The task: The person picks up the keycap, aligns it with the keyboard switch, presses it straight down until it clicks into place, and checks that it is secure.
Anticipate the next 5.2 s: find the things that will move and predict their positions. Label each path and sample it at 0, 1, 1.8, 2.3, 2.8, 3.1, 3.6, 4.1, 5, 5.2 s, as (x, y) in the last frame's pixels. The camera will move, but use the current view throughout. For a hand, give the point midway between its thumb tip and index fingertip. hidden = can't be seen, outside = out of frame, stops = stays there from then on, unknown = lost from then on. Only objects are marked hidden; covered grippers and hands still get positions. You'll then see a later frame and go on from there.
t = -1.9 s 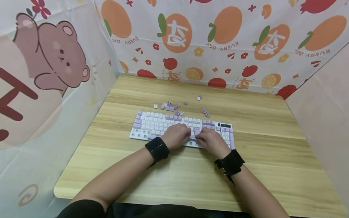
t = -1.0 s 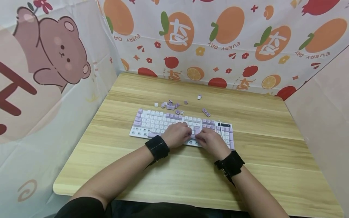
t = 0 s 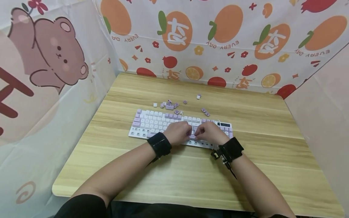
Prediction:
wide purple keycap: (170, 107) (170, 107) (170, 107) (170, 107) (170, 107) (170, 107) (166, 109) (167, 101) (168, 111) (163, 112)
left hand: (180, 137) (180, 135) (180, 137) (162, 133) (157, 137) (157, 137) (156, 138) (156, 136) (159, 112) (156, 113)
right hand: (186, 138) (188, 135) (186, 138) (184, 139) (176, 122) (162, 109) (156, 110) (155, 103) (162, 110) (158, 112)

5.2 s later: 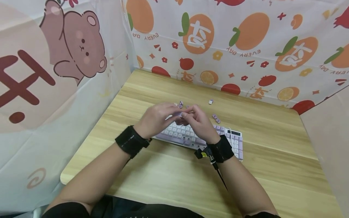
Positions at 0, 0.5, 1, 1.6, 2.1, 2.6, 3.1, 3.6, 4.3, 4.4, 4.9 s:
wide purple keycap: (178, 114) (149, 121) (145, 124) (146, 127) (146, 126) (147, 127) (147, 127) (148, 126) (145, 126) stops
left hand: (172, 115) (142, 123) (135, 127) (138, 128) (136, 127) (138, 128) (135, 127) stops
right hand: (173, 114) (174, 123) (175, 131) (175, 135) (172, 136) (173, 136) (173, 138) (172, 139) (137, 128) stops

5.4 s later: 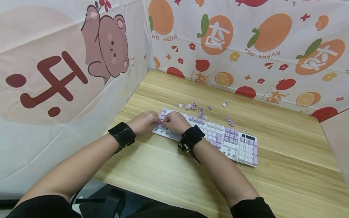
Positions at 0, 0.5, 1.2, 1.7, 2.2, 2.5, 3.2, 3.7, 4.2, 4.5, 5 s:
small white keycap: (181, 105) (181, 105) (181, 105) (181, 105) (181, 105) (180, 106) (179, 107) (178, 107) (189, 109) (190, 114) (188, 118)
left hand: (149, 126) (148, 125) (149, 124) (147, 121) (147, 123) (148, 124) (149, 124) (149, 124) (147, 119) (168, 110) (182, 117)
right hand: (153, 126) (155, 125) (154, 125) (155, 125) (155, 125) (159, 116) (170, 106) (167, 108) (180, 108) (183, 112) (181, 117)

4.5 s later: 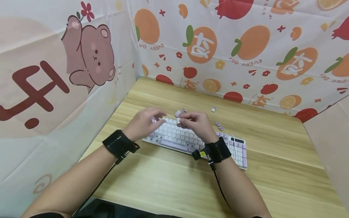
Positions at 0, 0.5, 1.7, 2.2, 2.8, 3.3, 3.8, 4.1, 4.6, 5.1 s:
small white keycap: (178, 121) (176, 125) (158, 134) (158, 135) (157, 135) hidden hidden hidden hidden hidden
left hand: (156, 119) (170, 126) (148, 137) (148, 137) (148, 137) (148, 139) (148, 141) stops
right hand: (170, 120) (168, 125) (164, 141) (163, 142) (164, 143) (164, 143) (164, 143) (168, 140) (171, 118) (167, 114)

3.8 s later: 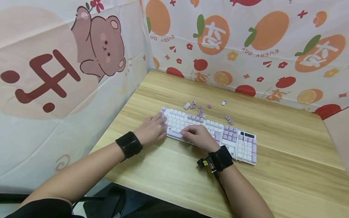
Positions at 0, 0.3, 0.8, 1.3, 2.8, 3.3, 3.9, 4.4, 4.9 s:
small white keycap: (186, 107) (186, 107) (186, 107) (185, 105) (206, 117) (208, 119) stops
left hand: (156, 133) (156, 134) (156, 133) (155, 134) (171, 116) (199, 121) (204, 119) stops
right hand: (172, 135) (176, 132) (180, 111) (176, 107) (196, 112) (198, 112) (201, 114) stops

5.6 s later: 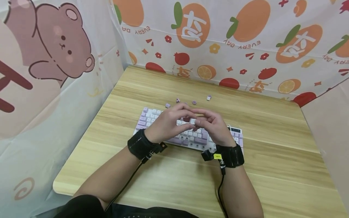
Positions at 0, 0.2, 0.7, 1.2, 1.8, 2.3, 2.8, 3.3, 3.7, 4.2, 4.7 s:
small white keycap: (193, 122) (193, 122) (189, 123) (185, 129) (184, 132) (181, 132) (181, 134) (181, 135) (180, 135) (181, 136) hidden
left hand: (186, 123) (186, 124) (184, 125) (174, 132) (172, 137) (171, 128) stops
right hand: (183, 117) (183, 117) (181, 119) (176, 130) (171, 136) (173, 136) (172, 138) (170, 140) (171, 139) (171, 140) (172, 146)

